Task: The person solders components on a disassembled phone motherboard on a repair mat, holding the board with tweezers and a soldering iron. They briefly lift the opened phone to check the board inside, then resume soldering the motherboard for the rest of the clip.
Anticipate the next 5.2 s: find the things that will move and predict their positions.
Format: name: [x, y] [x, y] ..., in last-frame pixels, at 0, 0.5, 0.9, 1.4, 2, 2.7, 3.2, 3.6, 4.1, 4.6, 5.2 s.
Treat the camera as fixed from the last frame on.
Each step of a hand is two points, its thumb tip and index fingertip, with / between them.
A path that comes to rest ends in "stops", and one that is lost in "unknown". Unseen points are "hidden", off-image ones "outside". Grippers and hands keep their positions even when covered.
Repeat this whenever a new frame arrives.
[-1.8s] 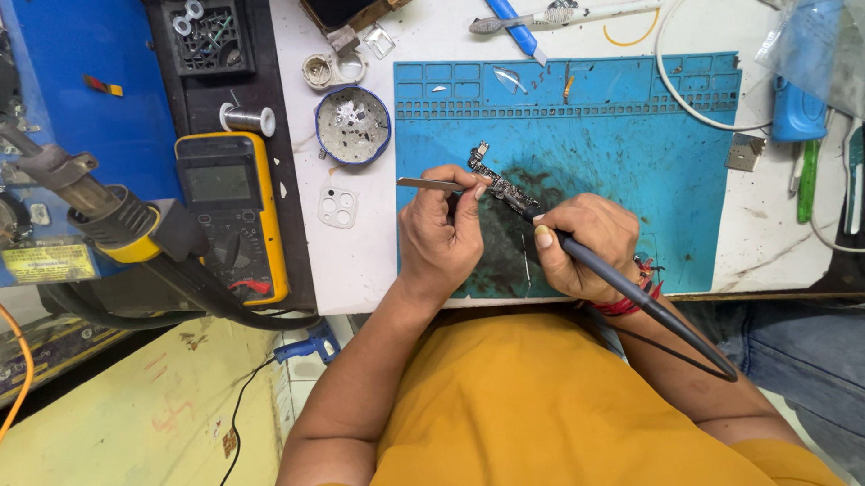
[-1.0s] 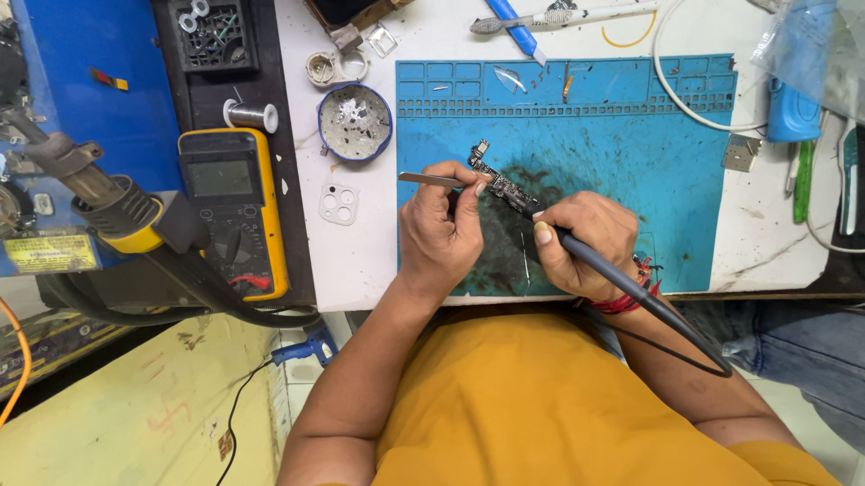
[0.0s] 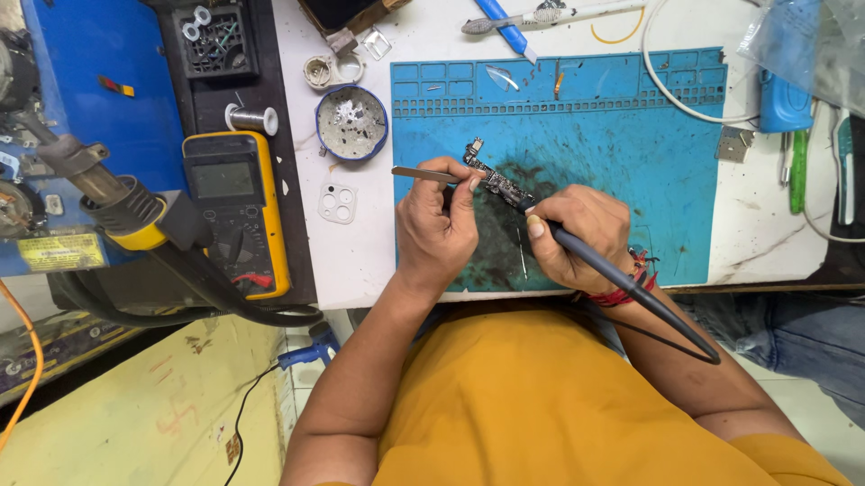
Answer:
black soldering iron: [585, 252] [579, 241] [544, 239] [607, 247] [597, 245] [599, 244] [599, 243] [605, 246] [601, 245] [608, 244] [619, 247]
metal tweezers: [434, 175] [434, 174] [430, 173] [441, 171] [443, 173] [445, 173] [444, 174] [450, 176] stops
right hand: [532, 212]/[538, 215] [532, 201]/[537, 187] [508, 210]/[516, 184] [544, 209]/[548, 208] [541, 206]/[546, 206] [543, 203]/[548, 205] [547, 204]/[551, 206] [547, 204]/[553, 205] [547, 204]/[554, 207] [549, 201]/[555, 205] [555, 204]/[561, 210]

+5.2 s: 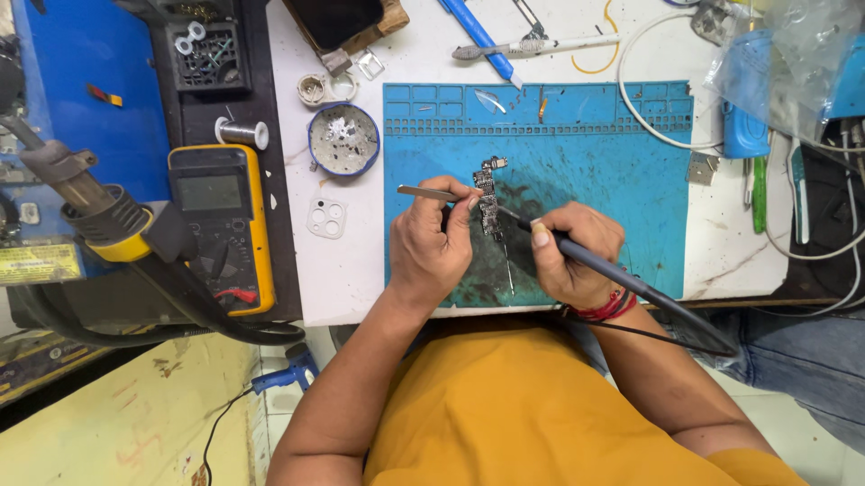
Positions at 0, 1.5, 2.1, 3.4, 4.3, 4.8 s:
black soldering iron: [599, 265] [587, 262] stops

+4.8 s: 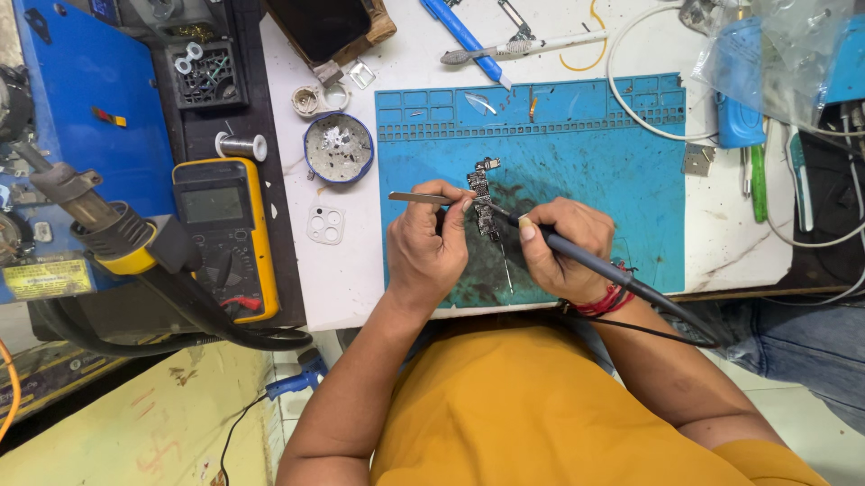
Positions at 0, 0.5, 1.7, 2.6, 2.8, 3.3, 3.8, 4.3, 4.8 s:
black soldering iron: [582, 258] [585, 257] [565, 245] [508, 244] [500, 242] [499, 239] [581, 207] [594, 256] [587, 257]
metal tweezers: [431, 198] [431, 198] [420, 195] [404, 195] [377, 194] [376, 196] [389, 194] [425, 190] [428, 190]
left hand: [464, 197]/[456, 192] [464, 198]/[454, 192] [455, 194]/[443, 187] [432, 192]/[423, 184] [407, 190]/[392, 180] [410, 193]/[394, 182] [422, 192]/[408, 181] [456, 191]/[448, 186] [460, 195]/[452, 189]
right hand: [525, 219]/[532, 225] [527, 216]/[536, 223] [521, 211]/[531, 201] [505, 233]/[478, 204] [494, 235]/[472, 206] [482, 224]/[480, 195] [558, 184]/[570, 153] [537, 222]/[542, 227] [526, 225]/[530, 227]

